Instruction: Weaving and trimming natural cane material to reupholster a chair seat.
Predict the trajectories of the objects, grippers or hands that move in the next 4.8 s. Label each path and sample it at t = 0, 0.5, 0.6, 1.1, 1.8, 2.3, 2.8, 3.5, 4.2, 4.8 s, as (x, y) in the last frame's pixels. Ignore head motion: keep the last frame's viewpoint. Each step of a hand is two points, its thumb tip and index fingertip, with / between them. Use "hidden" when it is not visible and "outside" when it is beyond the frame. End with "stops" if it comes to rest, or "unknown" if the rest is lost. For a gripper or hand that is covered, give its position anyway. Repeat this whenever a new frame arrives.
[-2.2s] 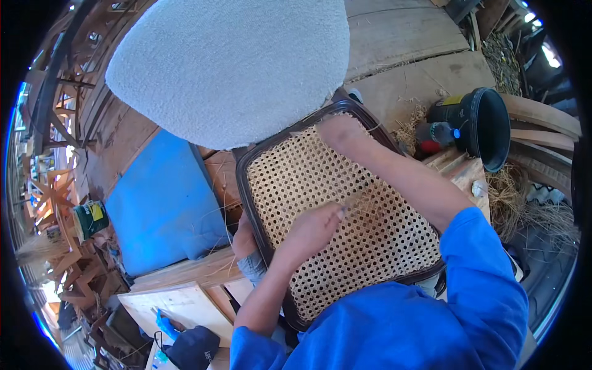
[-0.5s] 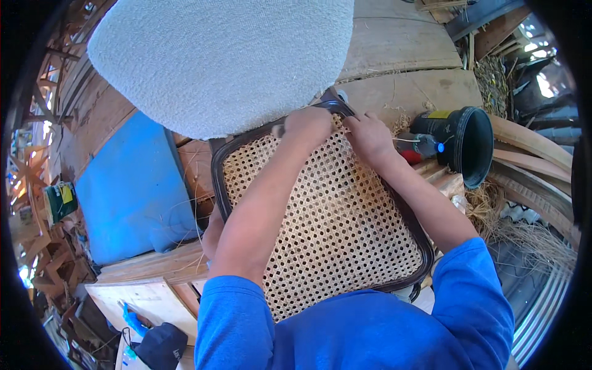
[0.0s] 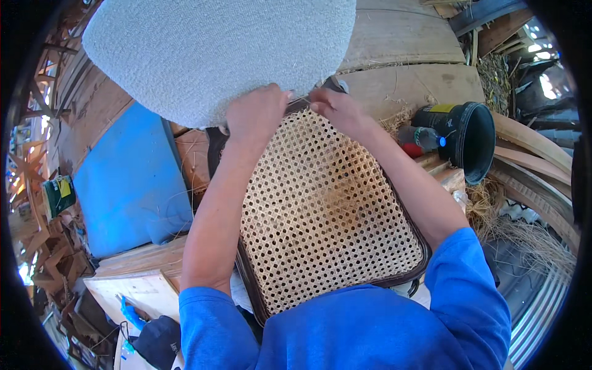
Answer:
small knife with dark handle: (271, 123) (270, 124) (271, 125) (276, 127) (283, 130) (281, 112) (256, 113) (308, 109) (291, 101) (289, 104)
long thin cane strand: (301, 98) (330, 106) (331, 106) (336, 112) (333, 113) (293, 113) (270, 107) (322, 118) (310, 114) (309, 114)
left hand: (284, 97)/(270, 102) (314, 122)/(308, 120) (318, 121)/(311, 120) (324, 122)/(316, 121) (323, 119)/(313, 120) (280, 112)/(266, 116) (257, 114)/(245, 118) (315, 117)/(299, 120) (298, 112)/(287, 117) (303, 114)/(287, 120)
right hand: (323, 102)/(319, 98) (336, 109)/(343, 105) (339, 111)/(345, 108) (345, 111)/(348, 107) (345, 115)/(343, 113) (312, 115)/(307, 113) (287, 113)/(282, 106) (383, 138)/(384, 136) (369, 128)/(372, 128) (390, 159)/(391, 156)

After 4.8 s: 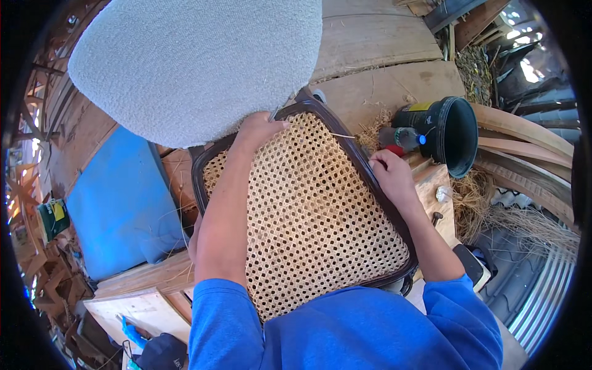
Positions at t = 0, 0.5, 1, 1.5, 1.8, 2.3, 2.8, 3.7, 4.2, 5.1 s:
small knife with dark handle: (273, 116) (269, 115) (378, 193) (396, 179) (393, 174) (385, 165) (358, 149) (354, 150) (347, 145) (353, 147)
long thin cane strand: (292, 124) (287, 126) (264, 126) (245, 129) (244, 130) (284, 118) (288, 120) (289, 121) (284, 118) (242, 122)
left hand: (287, 124)/(272, 131) (278, 125)/(269, 128) (332, 134)/(328, 139) (303, 127)/(290, 128) (304, 127)/(288, 129) (289, 121)/(282, 125) (287, 120)/(277, 124) (284, 121)/(277, 125) (284, 117)/(278, 123) (332, 162)/(328, 142)
right hand: (374, 162)/(375, 159) (374, 165)/(376, 155) (382, 181)/(364, 183) (389, 176)/(383, 175) (386, 172)/(382, 174) (379, 175)/(382, 165) (365, 161)/(365, 142) (361, 161)/(361, 142) (355, 153)/(359, 144) (360, 155)/(362, 143)

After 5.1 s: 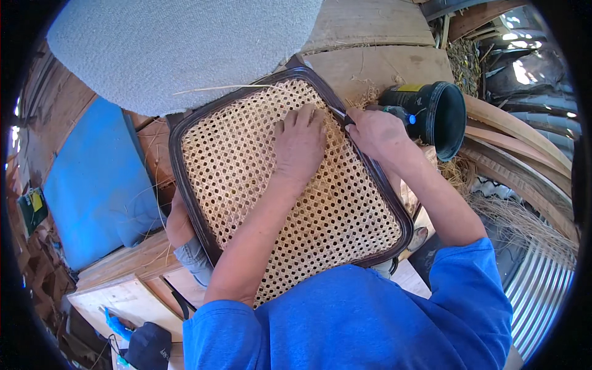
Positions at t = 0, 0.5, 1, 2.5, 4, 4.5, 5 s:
small knife with dark handle: (345, 118) (343, 117) (338, 114) (354, 116) (369, 127) (356, 130) (351, 125)
left hand: (321, 134)/(319, 112) (326, 133)/(322, 111) (327, 132)/(321, 110) (346, 163)/(324, 136) (321, 143)/(311, 131) (312, 105)/(309, 107) (316, 107)/(312, 111)
right hand: (352, 128)/(354, 116) (351, 128)/(356, 121) (353, 129)/(356, 123) (362, 120)/(371, 120) (372, 139)/(369, 135) (350, 117)/(355, 134) (347, 114)/(356, 134)

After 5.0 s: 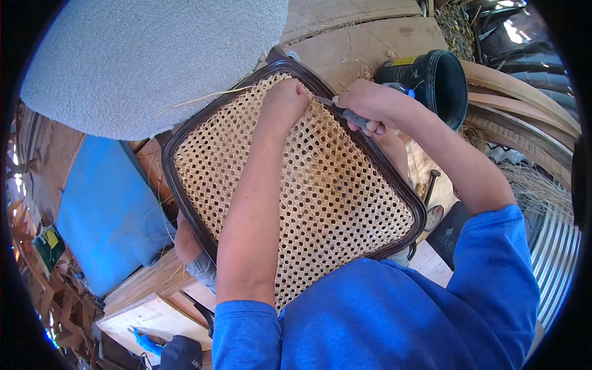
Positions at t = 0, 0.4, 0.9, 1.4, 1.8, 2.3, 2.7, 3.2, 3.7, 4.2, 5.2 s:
small knife with dark handle: (344, 112) (335, 109) (328, 109) (327, 104) (341, 96) (341, 99) (346, 97) (330, 100) (322, 98) (348, 114) hidden
left hand: (305, 98)/(302, 103) (306, 97)/(300, 101) (305, 99)/(300, 100) (308, 98)/(303, 101) (307, 96)/(303, 101) (305, 94)/(301, 101) (302, 100)/(299, 97) (315, 120)/(311, 98) (318, 118)/(313, 97) (293, 106)/(299, 90) (294, 100)/(300, 87)
right hand: (337, 101)/(351, 121) (333, 114)/(346, 119) (334, 121)/(347, 121) (330, 113)/(340, 113) (344, 102)/(351, 101) (347, 107)/(350, 106) (351, 103)/(354, 104) (339, 108)/(349, 109) (330, 122)/(334, 116) (329, 103)/(341, 102) (329, 118)/(333, 116)

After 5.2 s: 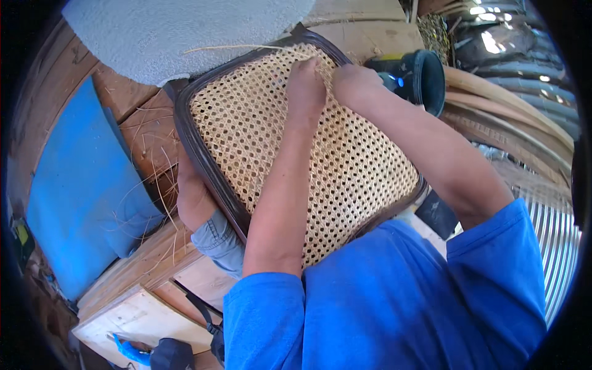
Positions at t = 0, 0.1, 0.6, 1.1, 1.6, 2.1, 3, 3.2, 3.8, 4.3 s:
small knife with dark handle: hidden hidden (376, 86) (383, 98) (390, 90) (358, 81) (348, 79) (347, 79) (354, 81) (360, 83)
left hand: (313, 72)/(319, 62) (311, 73)/(317, 64) (322, 85)/(322, 71) (325, 93)/(324, 76) (329, 94)/(326, 74) (332, 92)/(330, 71) (335, 94)/(330, 73) (336, 94)/(332, 72) stops
right hand: (345, 89)/(346, 90) (344, 90)/(345, 90) (379, 94)/(385, 93) (380, 105)/(383, 94) (387, 95)/(384, 93) (362, 89)/(366, 90) (351, 93)/(359, 96) (354, 94)/(359, 94) (345, 91)/(347, 93) (359, 95)/(368, 97)

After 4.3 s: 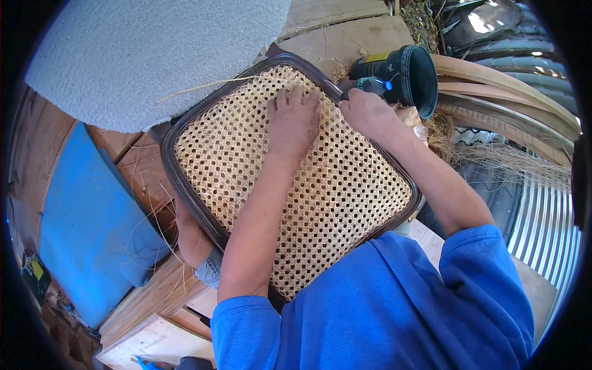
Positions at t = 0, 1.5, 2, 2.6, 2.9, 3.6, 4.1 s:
small knife with dark handle: (342, 96) (376, 111) (347, 116) (336, 111) (338, 108) (377, 100) (331, 64)
left hand: (317, 110)/(315, 91) (314, 109)/(308, 90) (316, 126)/(308, 104) (320, 127)/(306, 103) (334, 139)/(327, 124) (358, 135)/(348, 147) (345, 128)/(324, 119)
right hand: (343, 110)/(353, 110) (375, 119)/(376, 123) (356, 129)/(356, 127) (345, 132)/(349, 134) (342, 128)/(349, 123) (373, 95)/(356, 86) (313, 35)/(314, 43)

